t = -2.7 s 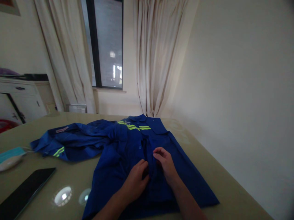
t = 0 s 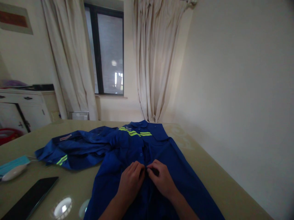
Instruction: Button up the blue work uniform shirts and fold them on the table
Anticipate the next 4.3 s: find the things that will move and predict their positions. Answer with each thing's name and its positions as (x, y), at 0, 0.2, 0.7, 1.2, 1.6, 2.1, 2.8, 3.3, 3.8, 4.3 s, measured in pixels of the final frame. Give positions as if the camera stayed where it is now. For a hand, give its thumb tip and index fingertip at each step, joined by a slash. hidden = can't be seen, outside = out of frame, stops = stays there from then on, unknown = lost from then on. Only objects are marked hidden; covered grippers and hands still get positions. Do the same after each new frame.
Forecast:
blue work shirt with reflective stripes: (144, 158) (144, 158) (144, 158) (145, 157) (145, 158) (147, 160) (148, 165) stops
left hand: (142, 169)/(144, 172) (141, 169)/(144, 170) (143, 167)/(145, 169) (144, 169)/(145, 165) (144, 172)/(147, 172) (145, 174)/(145, 169) (141, 167)/(138, 168) (145, 168)/(147, 167) (150, 160)/(150, 160) (148, 164)/(149, 161)
right hand: (149, 169)/(145, 170) (148, 169)/(144, 170) (147, 170)/(146, 170) (148, 168)/(148, 169) (149, 168)/(149, 170) (153, 171)/(154, 171) (155, 163)/(153, 161) (152, 159)/(151, 158) (151, 162)/(148, 161) (156, 162)/(151, 160)

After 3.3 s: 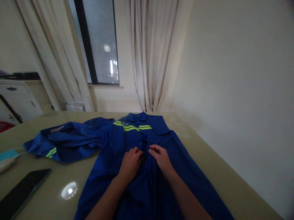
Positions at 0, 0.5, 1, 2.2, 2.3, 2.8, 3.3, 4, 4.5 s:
left hand: (141, 157)/(143, 156) (146, 150)/(147, 149) (144, 153)/(146, 150) (141, 158)/(143, 156) (140, 158)/(143, 157) (142, 153)/(145, 153) stops
right hand: (148, 148)/(148, 147) (148, 151)/(145, 151) (153, 151)/(147, 149) (150, 150)/(149, 152) (150, 150)/(150, 150) (148, 151)/(146, 153) (147, 153)/(144, 152) (146, 151)/(145, 154) (146, 154)/(146, 154)

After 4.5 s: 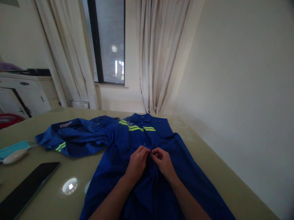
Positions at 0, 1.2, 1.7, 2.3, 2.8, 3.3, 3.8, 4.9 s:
blue work shirt with reflective stripes: (150, 157) (150, 160) (150, 159) (150, 160) (151, 160) (150, 160) (149, 160) (151, 167)
left hand: (147, 152)/(152, 152) (150, 153)/(151, 153) (149, 153)/(150, 155) (150, 152)/(150, 154) (150, 152)/(150, 153) (150, 151)/(149, 153) (148, 151)/(148, 152) (129, 184)/(134, 166)
right hand: (151, 155)/(151, 155) (151, 155)/(151, 156) (151, 155)/(151, 156) (151, 155)/(152, 156) (153, 154)/(153, 156) (151, 155)/(152, 156) (151, 155)/(151, 156) (160, 159)/(157, 152)

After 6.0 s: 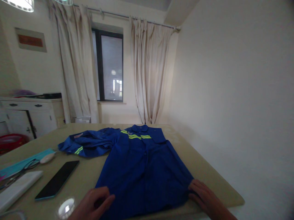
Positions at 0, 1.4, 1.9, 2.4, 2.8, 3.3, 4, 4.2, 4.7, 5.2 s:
left hand: (113, 197)/(105, 209) (142, 155)/(143, 156) (142, 151)/(142, 154) (141, 155)/(143, 155) (141, 155)/(143, 154) (141, 153)/(144, 154) (141, 153)/(144, 154) (141, 153)/(144, 153) (141, 153)/(144, 155) (143, 152)/(144, 150)
right hand: (189, 193)/(188, 193) (152, 149)/(151, 148) (144, 156)/(147, 154) (148, 155)/(149, 156) (149, 154)/(149, 156) (147, 151)/(145, 151) stops

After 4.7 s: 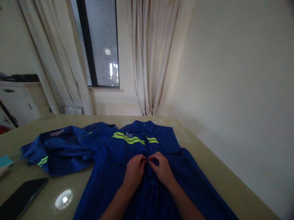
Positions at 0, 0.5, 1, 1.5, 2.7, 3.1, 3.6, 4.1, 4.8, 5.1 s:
blue work shirt with reflective stripes: (151, 181) (151, 180) (151, 180) (151, 180) (150, 193) (151, 191) stops
left hand: (143, 160)/(147, 161) (146, 158)/(147, 155) (146, 161)/(149, 159) (140, 157)/(143, 152) (144, 185)/(144, 166) (141, 155)/(143, 155) (142, 151)/(144, 151) (143, 151)/(147, 152) (145, 150)/(145, 151) (144, 155)/(149, 152)
right hand: (150, 161)/(148, 160) (150, 160)/(149, 160) (150, 156)/(150, 159) (156, 157)/(152, 148) (148, 157)/(146, 153) (151, 148)/(148, 150) (150, 151)/(146, 148) (149, 151)/(145, 149) (149, 150)/(146, 152) (148, 151)/(148, 153)

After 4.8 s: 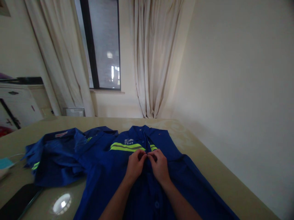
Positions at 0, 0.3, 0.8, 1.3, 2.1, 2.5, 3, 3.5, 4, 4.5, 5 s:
blue work shirt with reflective stripes: (153, 197) (154, 196) (154, 204) (151, 212) (150, 197) (149, 201) (148, 202) (148, 203) (148, 202) (149, 203) (149, 206)
left hand: (146, 154)/(146, 156) (145, 159)/(150, 156) (139, 163)/(142, 152) (141, 207)/(144, 186) (142, 163)/(145, 164) (145, 161)/(147, 164) (144, 160)/(147, 163) (145, 159)/(148, 160) (147, 158)/(148, 160) (145, 158)/(147, 159) (145, 162)/(148, 160)
right hand: (150, 155)/(147, 156) (149, 155)/(149, 158) (153, 164)/(148, 157) (147, 163)/(148, 162) (147, 162)/(148, 162) (151, 162)/(148, 161) (150, 162)/(146, 162) (150, 157)/(146, 161) stops

